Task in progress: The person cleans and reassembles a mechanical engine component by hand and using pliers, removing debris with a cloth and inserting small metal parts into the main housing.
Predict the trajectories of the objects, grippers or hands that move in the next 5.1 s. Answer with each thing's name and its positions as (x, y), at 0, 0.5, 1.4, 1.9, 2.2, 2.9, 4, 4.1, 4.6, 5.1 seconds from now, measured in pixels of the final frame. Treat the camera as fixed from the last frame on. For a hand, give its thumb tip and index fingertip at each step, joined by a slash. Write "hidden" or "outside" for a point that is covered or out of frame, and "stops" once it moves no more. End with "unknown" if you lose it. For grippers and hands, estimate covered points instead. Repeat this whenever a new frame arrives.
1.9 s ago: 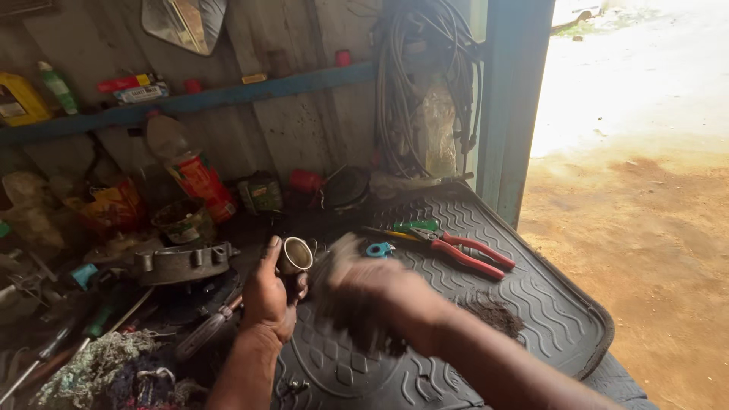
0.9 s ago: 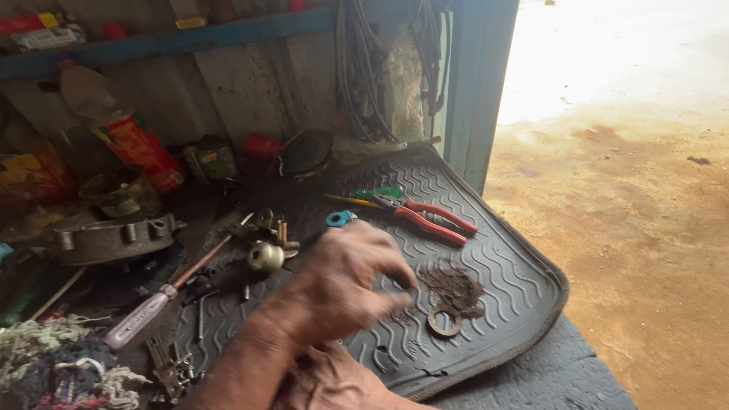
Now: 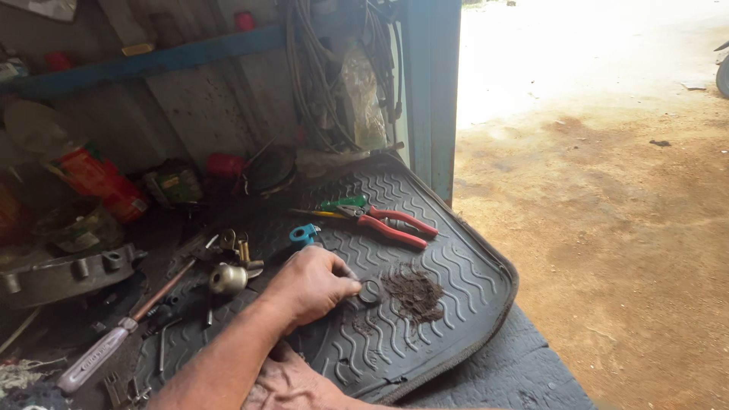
dirty grey rag: hidden hidden (345, 200) (339, 205) (279, 253) (281, 244) (272, 258) (261, 283) (263, 283) (314, 225)
flat metal washer: (368, 292) (241, 211) (274, 238) (292, 224) hidden hidden hidden hidden hidden (274, 258)
left hand: (363, 283)/(362, 280) (231, 216)/(236, 227) (264, 238)/(271, 240) (278, 233)/(281, 235) (276, 232)/(288, 227) (287, 239)/(309, 230) (220, 221)/(297, 223) (212, 225)/(291, 221) (199, 229)/(279, 222) (216, 224)/(274, 219)
right hand: (232, 409)/(215, 392) (215, 379)/(214, 357) (340, 208)/(339, 189) (327, 217)/(323, 188) (290, 254)/(274, 225) (303, 239)/(294, 226) (287, 260)/(274, 247) (280, 282)/(267, 271) (267, 285)/(264, 268) (308, 218)/(297, 203)

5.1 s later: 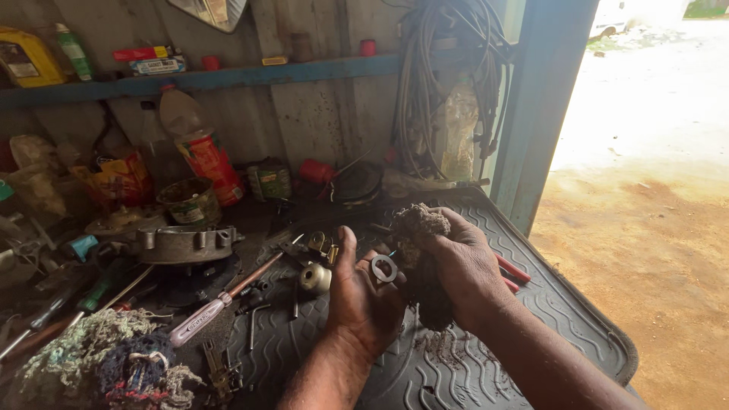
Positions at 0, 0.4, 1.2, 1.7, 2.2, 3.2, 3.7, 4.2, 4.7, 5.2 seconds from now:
dirty grey rag: (421, 245) (388, 260) (420, 219) (412, 223) (404, 250) (401, 249) (403, 241) (426, 235) (413, 250) (406, 252)
flat metal washer: (384, 269) (386, 263) (390, 254) (388, 254) hidden hidden hidden (394, 255) hidden hidden
left hand: (334, 226)/(391, 232) (363, 230)/(418, 231) (392, 248)/(405, 245) (394, 250)/(395, 247) (399, 256)/(397, 259) (374, 250)/(382, 249) (366, 243)/(381, 244) (386, 250)/(391, 244) (408, 251)/(407, 244) (397, 256)/(402, 244)
right hand: (418, 237)/(408, 221) (399, 263)/(389, 248) (426, 221)/(414, 227) (406, 242)/(404, 233) (411, 254)/(398, 236) (415, 258)/(391, 247) (411, 260)/(386, 252) (416, 237)/(419, 214) (413, 253)/(409, 245) (419, 257)/(408, 245)

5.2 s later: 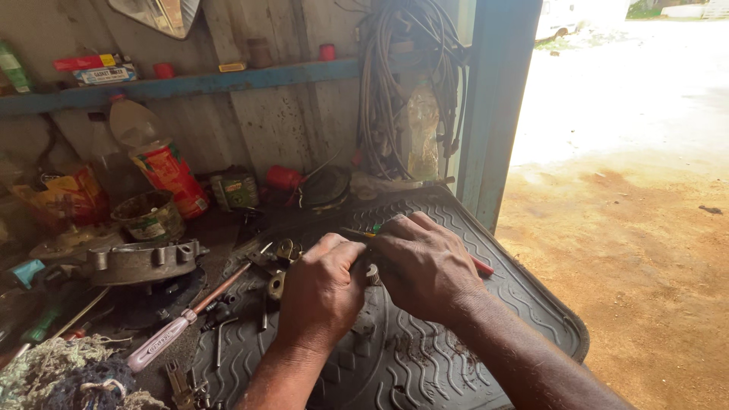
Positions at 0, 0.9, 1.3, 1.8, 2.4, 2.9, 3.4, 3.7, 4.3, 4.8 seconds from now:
dirty grey rag: (370, 256) (351, 280) (413, 225) (445, 231) (442, 241) (437, 237) (417, 235) (407, 237) stops
domed metal cup: (277, 286) (277, 286) (277, 286) (277, 286) (276, 284) (275, 283) (262, 291) stops
flat metal blade: (363, 323) (363, 323) (363, 323) (363, 323) (363, 323) (363, 323) (363, 323) (363, 323) (331, 292) (314, 245)
metal disc with brass stem: (302, 274) (302, 274) (302, 274) (302, 274) (302, 274) (302, 274) (281, 250) (279, 250) hidden hidden
left hand: (362, 261)/(366, 249) (340, 255)/(349, 250) (321, 238)/(323, 242) (259, 286)/(267, 279) (304, 290)/(296, 259) (283, 287)/(274, 259) (281, 242)/(277, 237) (275, 240)/(266, 235) (285, 282)/(305, 270) (264, 275)/(275, 274)
right hand: (383, 261)/(372, 249) (361, 265)/(347, 245) (402, 217)/(394, 212) (457, 192)/(446, 186) (450, 204)/(442, 202) (442, 206)/(438, 205) (423, 213)/(416, 210) (415, 220)/(411, 211) (405, 231)/(403, 210) (409, 225)/(408, 204)

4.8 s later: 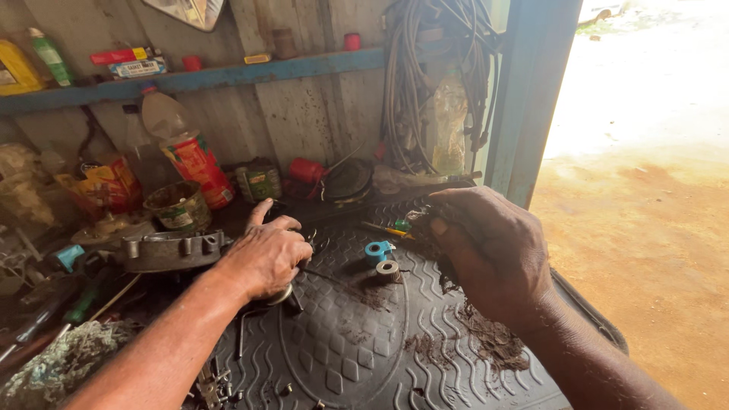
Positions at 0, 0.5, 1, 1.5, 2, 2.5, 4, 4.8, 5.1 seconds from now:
dirty grey rag: (431, 233) (452, 227) (490, 225) (484, 234) (485, 232) (474, 239) (398, 241) (281, 245) (291, 271)
flat metal blade: (338, 243) (318, 181) hidden hidden hidden hidden hidden hidden hidden
blue plastic ring piece: (378, 249) (378, 249) (378, 249) (389, 244) (398, 240) (359, 227) (341, 226) stops
left hand: (288, 265)/(299, 264) (284, 230)/(281, 223) (367, 238)/(342, 218) (405, 262)/(392, 242) (386, 253)/(395, 234) (351, 232)/(358, 215) (429, 268)/(436, 231) (293, 218)/(286, 216) (304, 269)/(296, 261)
right hand: (439, 221)/(439, 198) (461, 207)/(456, 187) (519, 174)/(506, 164) (500, 183)/(490, 172) (496, 186)/(487, 176) (483, 197)/(474, 185) (423, 242)/(401, 214) (470, 209)/(459, 202) (473, 262)/(473, 243)

